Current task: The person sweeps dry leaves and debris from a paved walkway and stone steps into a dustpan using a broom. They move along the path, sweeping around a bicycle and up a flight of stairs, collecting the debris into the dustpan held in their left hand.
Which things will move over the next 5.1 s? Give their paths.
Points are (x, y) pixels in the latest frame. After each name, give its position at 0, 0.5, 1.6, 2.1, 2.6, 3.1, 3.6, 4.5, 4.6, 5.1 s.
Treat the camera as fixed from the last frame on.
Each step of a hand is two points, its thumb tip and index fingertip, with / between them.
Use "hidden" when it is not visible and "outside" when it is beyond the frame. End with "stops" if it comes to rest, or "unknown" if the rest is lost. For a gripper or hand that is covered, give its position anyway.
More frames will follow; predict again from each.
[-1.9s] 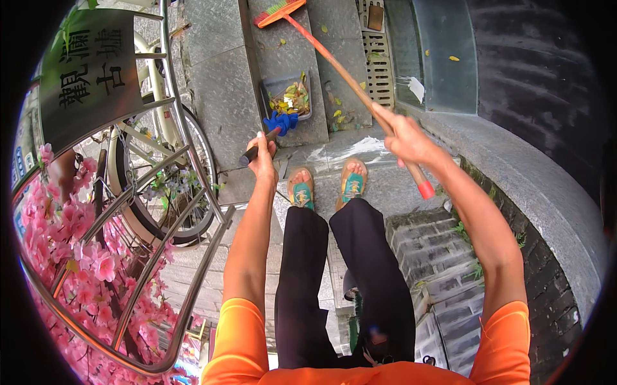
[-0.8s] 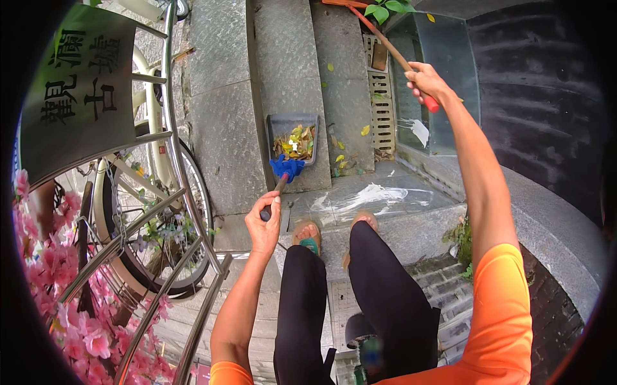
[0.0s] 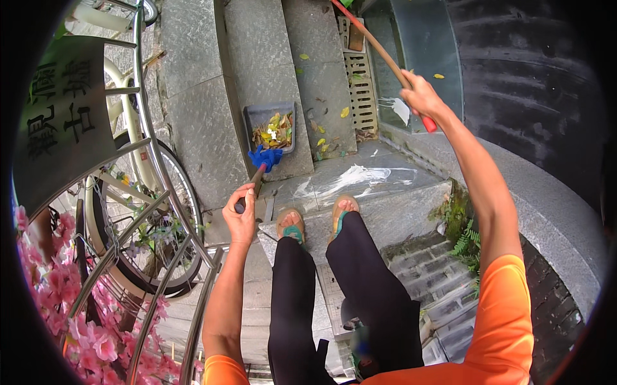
orange broom with wooden handle: (374, 43) (379, 133) (395, 166) (383, 166) (401, 148) (420, 133) (399, 125) (404, 119) (392, 122) (409, 144)
gray long-handled dustpan: (270, 133) (269, 137) (266, 143) (265, 143) (269, 144) (347, 135) (346, 129) (342, 130) stops
left hand: (251, 192)/(254, 195) (254, 192)/(256, 195) (260, 199)/(258, 197) (259, 194)/(256, 193) (266, 196)/(263, 199) (336, 186)/(332, 190) (341, 152)/(341, 155) (348, 160)/(347, 161) (346, 161)/(345, 163) (355, 169)/(352, 171)
right hand: (405, 91)/(401, 72) (440, 219)/(436, 190) (467, 238)/(453, 209) (445, 208)/(432, 183) (478, 230)/(469, 200) (465, 232)/(462, 201) (431, 201)/(428, 175) (453, 199)/(446, 173) (439, 206)/(434, 179) (468, 237)/(463, 212)

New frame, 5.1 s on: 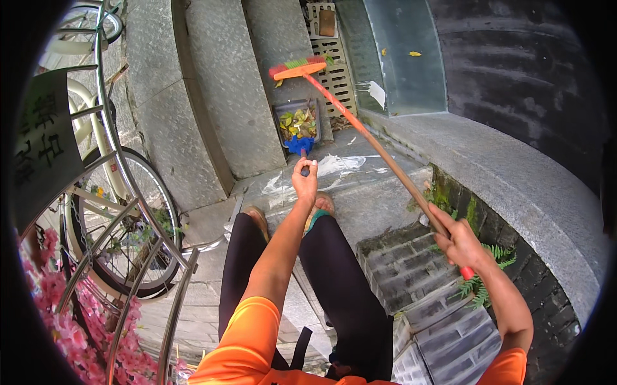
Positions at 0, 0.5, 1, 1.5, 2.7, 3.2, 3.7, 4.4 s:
orange broom with wooden handle: (361, 128) (366, 177) (391, 153) (407, 161) (383, 81) (363, 72) (384, 122) (379, 67)
gray long-handled dustpan: (298, 123) (298, 128) (308, 97) (335, 44) (249, 12) (249, 15) (254, 25) (273, 6)
left hand: (315, 160)/(312, 163) (308, 161)/(304, 162) (301, 155)/(296, 154) (275, 90)/(269, 92) (193, 54)/(189, 57) (162, 12)/(165, 24) (158, 13)/(160, 24) (201, 1)/(196, 10)
right hand: (441, 237)/(434, 207) (443, 295)/(442, 263) (429, 273)/(428, 243) (427, 237)/(417, 219) (414, 188)/(412, 167) (373, 136)/(377, 117) (387, 190)/(388, 172) (393, 120)/(388, 116)

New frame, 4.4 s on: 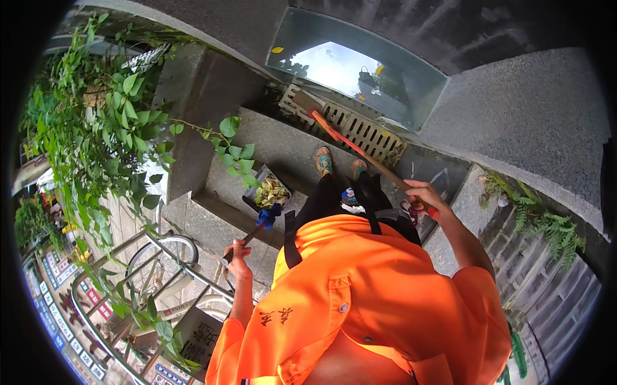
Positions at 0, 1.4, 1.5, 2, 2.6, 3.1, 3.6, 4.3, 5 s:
orange broom with wooden handle: (366, 156) (415, 194) (413, 192) (412, 193) (408, 192) (396, 199) (387, 191) (387, 199) (395, 200)
gray long-handled dustpan: (268, 193) (377, 145) (377, 142) (383, 132) (387, 138) (390, 140) (381, 137) stops
left hand: (235, 242)/(239, 245) (333, 175)/(332, 171) (337, 172)/(335, 169) (352, 154)/(354, 151) (368, 161)/(367, 156) (369, 161)/(370, 158) (359, 167)/(365, 167) (364, 164)/(363, 160) (363, 163)/(362, 159)
right hand: (409, 192)/(406, 180) (412, 254)/(415, 239) (410, 253)/(413, 239) (406, 252)/(409, 238) (397, 265)/(402, 252) (378, 269)/(387, 257) (375, 276)/(380, 265) (380, 283)/(388, 268) (380, 266)/(386, 256)

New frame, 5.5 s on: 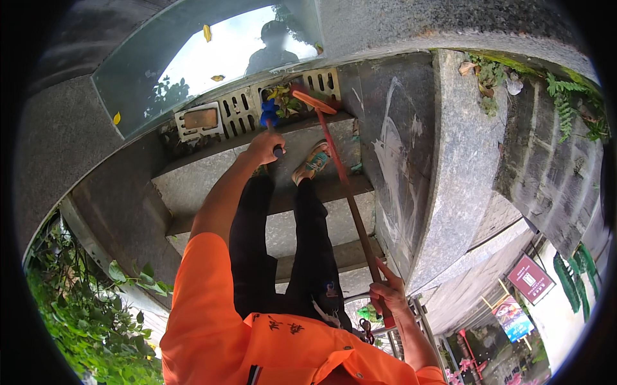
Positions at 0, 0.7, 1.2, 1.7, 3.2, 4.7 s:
orange broom with wooden handle: (344, 178) (345, 177) (341, 174) (347, 173) (311, 188) (320, 171)
gray long-handled dustpan: (281, 102) (279, 102) (280, 102) (273, 103) (255, 108) (257, 109)
left hand: (282, 153)/(277, 149) (275, 154)/(269, 150) (277, 152)/(270, 149) (266, 153)/(260, 152) (240, 157)/(236, 155) (238, 186)/(233, 181)
right hand: (378, 288)/(381, 262) (398, 292)/(391, 267) (387, 282)/(384, 256) (385, 275)/(383, 250) (388, 315)/(387, 287) (373, 272)/(377, 240)

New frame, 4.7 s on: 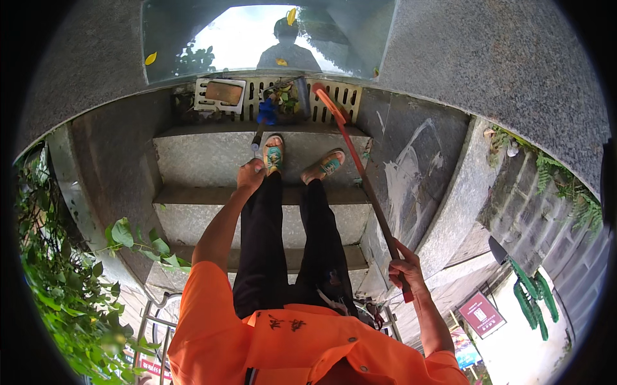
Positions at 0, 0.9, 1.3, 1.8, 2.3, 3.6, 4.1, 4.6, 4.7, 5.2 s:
orange broom with wooden handle: (362, 175) (371, 215) (360, 235) (354, 235) (392, 247) (436, 223) (446, 225) (347, 226) (285, 208) (191, 166)
left hand: (264, 169)/(260, 163) (375, 231)/(387, 216) (387, 241)/(393, 238) (378, 243)/(388, 226) (302, 236)/(299, 228) (307, 234)/(303, 228) (320, 246)/(315, 237) (343, 220)/(341, 214) (303, 215)/(297, 215) (192, 171)/(190, 173)
right hand: (394, 264)/(395, 240) (427, 324)/(429, 290) (439, 370)/(441, 334) (440, 364)/(441, 331) (474, 323)/(471, 290) (468, 251)/(465, 253) (468, 257)/(458, 247) (379, 310)/(360, 284) (375, 317)/(353, 283) (366, 273)/(352, 258)

